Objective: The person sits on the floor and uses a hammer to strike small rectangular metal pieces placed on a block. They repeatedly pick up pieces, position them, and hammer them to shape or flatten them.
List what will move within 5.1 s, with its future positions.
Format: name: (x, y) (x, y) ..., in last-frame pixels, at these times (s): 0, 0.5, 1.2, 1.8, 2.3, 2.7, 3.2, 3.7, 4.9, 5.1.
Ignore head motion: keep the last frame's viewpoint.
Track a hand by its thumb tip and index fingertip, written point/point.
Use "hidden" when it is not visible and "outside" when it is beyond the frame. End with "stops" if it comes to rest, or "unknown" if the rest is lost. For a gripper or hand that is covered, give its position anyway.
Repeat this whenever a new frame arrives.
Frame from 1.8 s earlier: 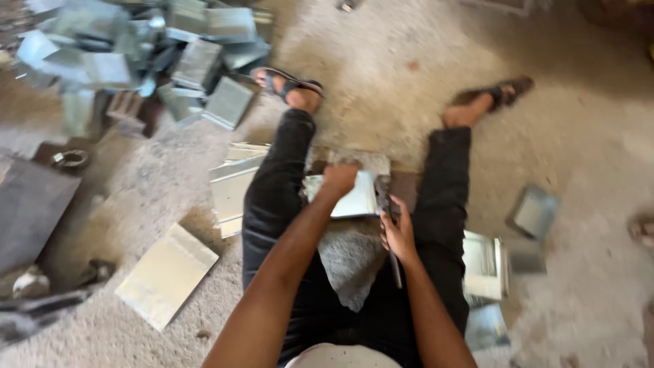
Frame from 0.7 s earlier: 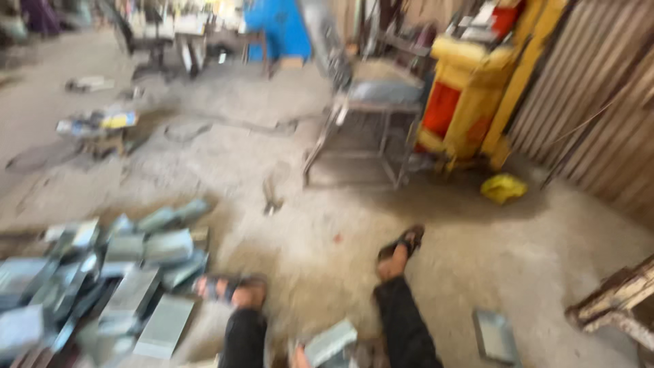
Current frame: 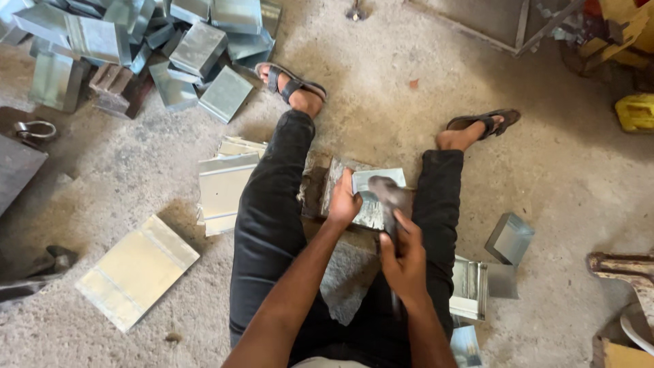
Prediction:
ball-peen hammer: (391, 227) (394, 225) (406, 218) (417, 225) (381, 201) (384, 205) (392, 203) (458, 192) (388, 247) (387, 244)
folded sheet-metal piece: (376, 184) (376, 186) (336, 204) (374, 178) (375, 187) (379, 185) (376, 187) (369, 191) (349, 216) (343, 212)
left hand: (354, 192)/(355, 175) (356, 194)/(354, 173) (360, 190)/(358, 191) (349, 188)/(349, 173) (360, 196)/(354, 177) (364, 195)/(358, 180) (361, 197)/(354, 177) (346, 199)/(345, 181) (326, 206)/(323, 184) (330, 208)/(320, 183)
right hand: (383, 236)/(395, 210) (388, 231)/(401, 208) (397, 215)/(404, 197) (410, 226)/(425, 203) (372, 207)/(377, 181) (377, 208)/(387, 186) (383, 203)/(391, 180) (451, 199)/(472, 183) (383, 240)/(390, 225) (382, 235)/(390, 223)

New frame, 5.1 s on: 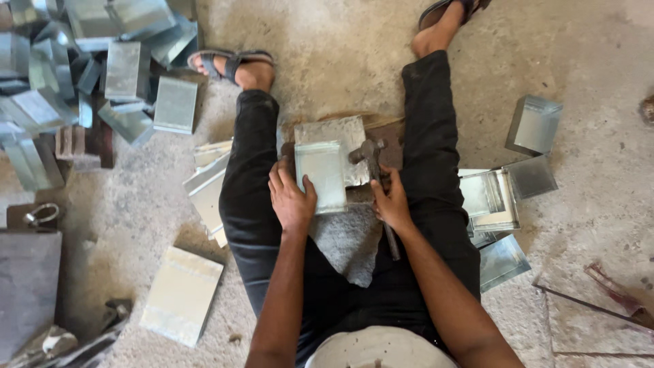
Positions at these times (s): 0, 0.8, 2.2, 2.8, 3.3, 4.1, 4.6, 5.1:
ball-peen hammer: (380, 190) (391, 209) (393, 174) (388, 193) (342, 174) (385, 168) (385, 177) (391, 208)
folded sheet-metal piece: (321, 177) (319, 159) (327, 172) (357, 145) (353, 144) (325, 176) (322, 170) (320, 159)
left hand: (306, 178)/(286, 157) (317, 161)/(313, 127) (344, 155)/(342, 153) (339, 165)/(327, 149) (341, 165)/(331, 149) (336, 156)/(335, 152) (334, 156)/(334, 151) (353, 172)/(338, 169)
right hand: (372, 183)/(378, 166) (377, 191)/(384, 175) (385, 171)/(393, 145) (387, 213)/(402, 177) (338, 188)/(342, 158) (378, 174)/(386, 148) (373, 176)/(378, 154) (382, 203)/(387, 185)

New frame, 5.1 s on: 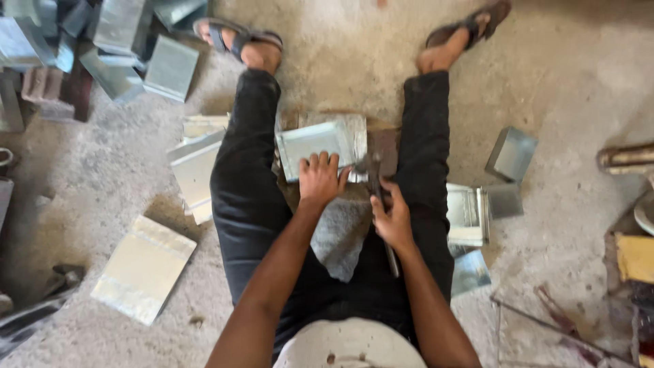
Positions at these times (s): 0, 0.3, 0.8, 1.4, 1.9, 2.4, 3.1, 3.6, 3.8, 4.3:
ball-peen hammer: (380, 204) (390, 185) (384, 202) (408, 222) (352, 196) (376, 201) (386, 181) (378, 198) (380, 196) (377, 188)
folded sheet-metal piece: (316, 148) (314, 147) (313, 163) (365, 131) (362, 127) (314, 148) (328, 170) (281, 142) (298, 164) (319, 185)
left hand: (347, 165)/(332, 160) (347, 167)/(334, 164) (343, 138)/(328, 155) (329, 144)/(332, 139) (324, 138)/(331, 141) (344, 160)/(338, 158) (307, 166)/(302, 145) (270, 158)/(236, 146) (284, 169)/(261, 141) (301, 184)/(291, 153)
right hand: (372, 199)/(379, 181) (381, 189)/(392, 167) (376, 206)/(388, 184) (411, 244)/(431, 224) (370, 203)/(377, 175) (373, 193)/(384, 176) (380, 178)/(388, 161) (366, 194)/(374, 179) (370, 197)/(377, 175) (370, 202)/(379, 175)

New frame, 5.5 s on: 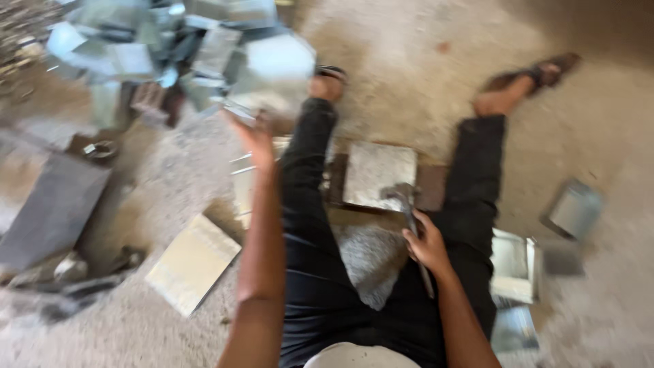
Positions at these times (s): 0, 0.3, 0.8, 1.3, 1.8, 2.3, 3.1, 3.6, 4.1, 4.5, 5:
ball-peen hammer: (415, 230) (433, 236) (429, 225) (429, 225) (429, 225) (419, 232) (416, 216) (435, 221) (434, 208) (431, 212) (396, 202)
folded sheet-metal piece: (268, 80) (264, 65) (258, 38) (252, 8) (252, 8) hidden hidden hidden hidden hidden hidden
folded sheet-metal piece: (513, 266) (513, 266) (498, 266) (512, 249) (396, 170) (351, 172) (365, 192) (360, 179) (361, 181) (358, 179) (393, 166)
left hand: (263, 115)/(225, 109) (292, 125)/(275, 102) (334, 190)/(333, 176) (346, 193)/(348, 184) (369, 182)/(368, 161) (372, 171)/(369, 143) (368, 181)/(383, 152) (382, 174)/(381, 171) (383, 172)/(381, 171) (378, 171)/(380, 167) (371, 179)/(367, 163)
right hand: (405, 232)/(411, 213) (422, 239)/(421, 225) (520, 269)/(537, 271) (515, 238)/(522, 238) (432, 176)/(442, 170) (409, 225)/(414, 208) (405, 211)/(421, 185) (427, 218)/(447, 195) (423, 205)/(438, 178) (424, 209)/(441, 181) (392, 214)/(414, 174)

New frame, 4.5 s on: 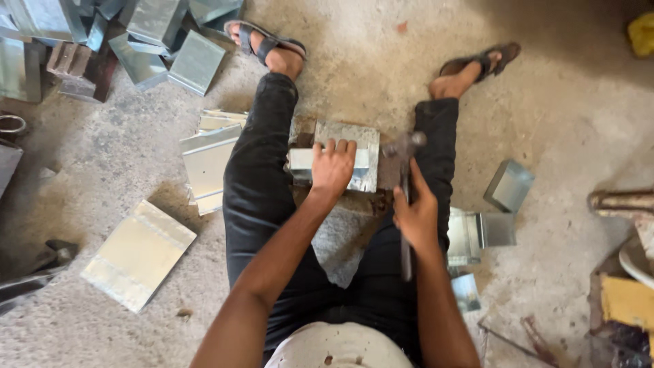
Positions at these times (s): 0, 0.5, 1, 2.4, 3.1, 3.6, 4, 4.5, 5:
ball-peen hammer: (405, 192) (379, 186) (343, 173) (409, 209) (380, 229) (367, 201) (358, 194) (385, 219) (378, 201)
folded sheet-metal piece: (328, 162) (363, 146) (362, 141) (332, 158) (355, 148) (351, 152) (346, 148) (331, 150) (331, 148)
left hand: (348, 153)/(350, 148) (339, 160)/(335, 144) (342, 159)/(334, 140) (349, 144)/(354, 141) (329, 147)/(323, 128) (329, 154)/(320, 135) (324, 150)/(313, 131) (315, 146)/(304, 118) (315, 144)/(302, 114)
right hand: (396, 190)/(411, 162) (373, 198)/(395, 156) (342, 179)/(344, 142) (400, 214)/(419, 185) (370, 226)/(383, 204) (363, 194)/(370, 173) (357, 200)/(364, 178) (376, 216)/(387, 195) (372, 200)/(375, 175)

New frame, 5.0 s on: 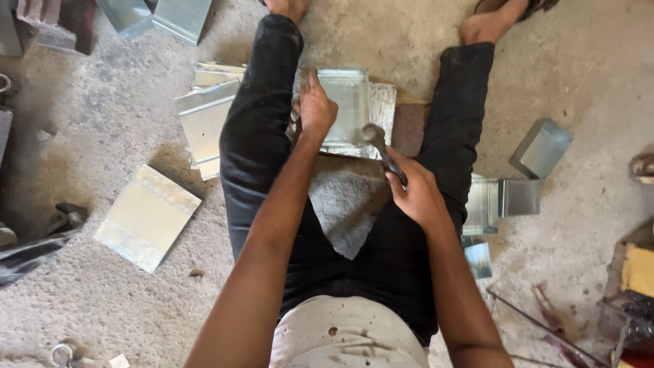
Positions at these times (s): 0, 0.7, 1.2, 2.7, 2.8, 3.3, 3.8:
ball-peen hammer: (393, 169) (404, 187) (433, 177) (412, 180) (403, 180) (405, 176) (416, 166)
folded sheet-metal piece: (342, 106) (341, 118) (337, 123) (337, 106) (333, 105) (349, 138) (352, 139)
left hand: (325, 103)/(310, 68) (347, 148)/(342, 136) (363, 100)/(349, 111) (367, 114)/(354, 119) (361, 121)/(359, 118) (328, 125)/(327, 94) (334, 128)/(326, 93)
right hand: (387, 167)/(390, 140) (394, 183)/(408, 163) (424, 186)/(447, 158) (402, 183)/(419, 155) (395, 178)/(410, 157) (398, 173)/(412, 152) (407, 151)/(421, 127)

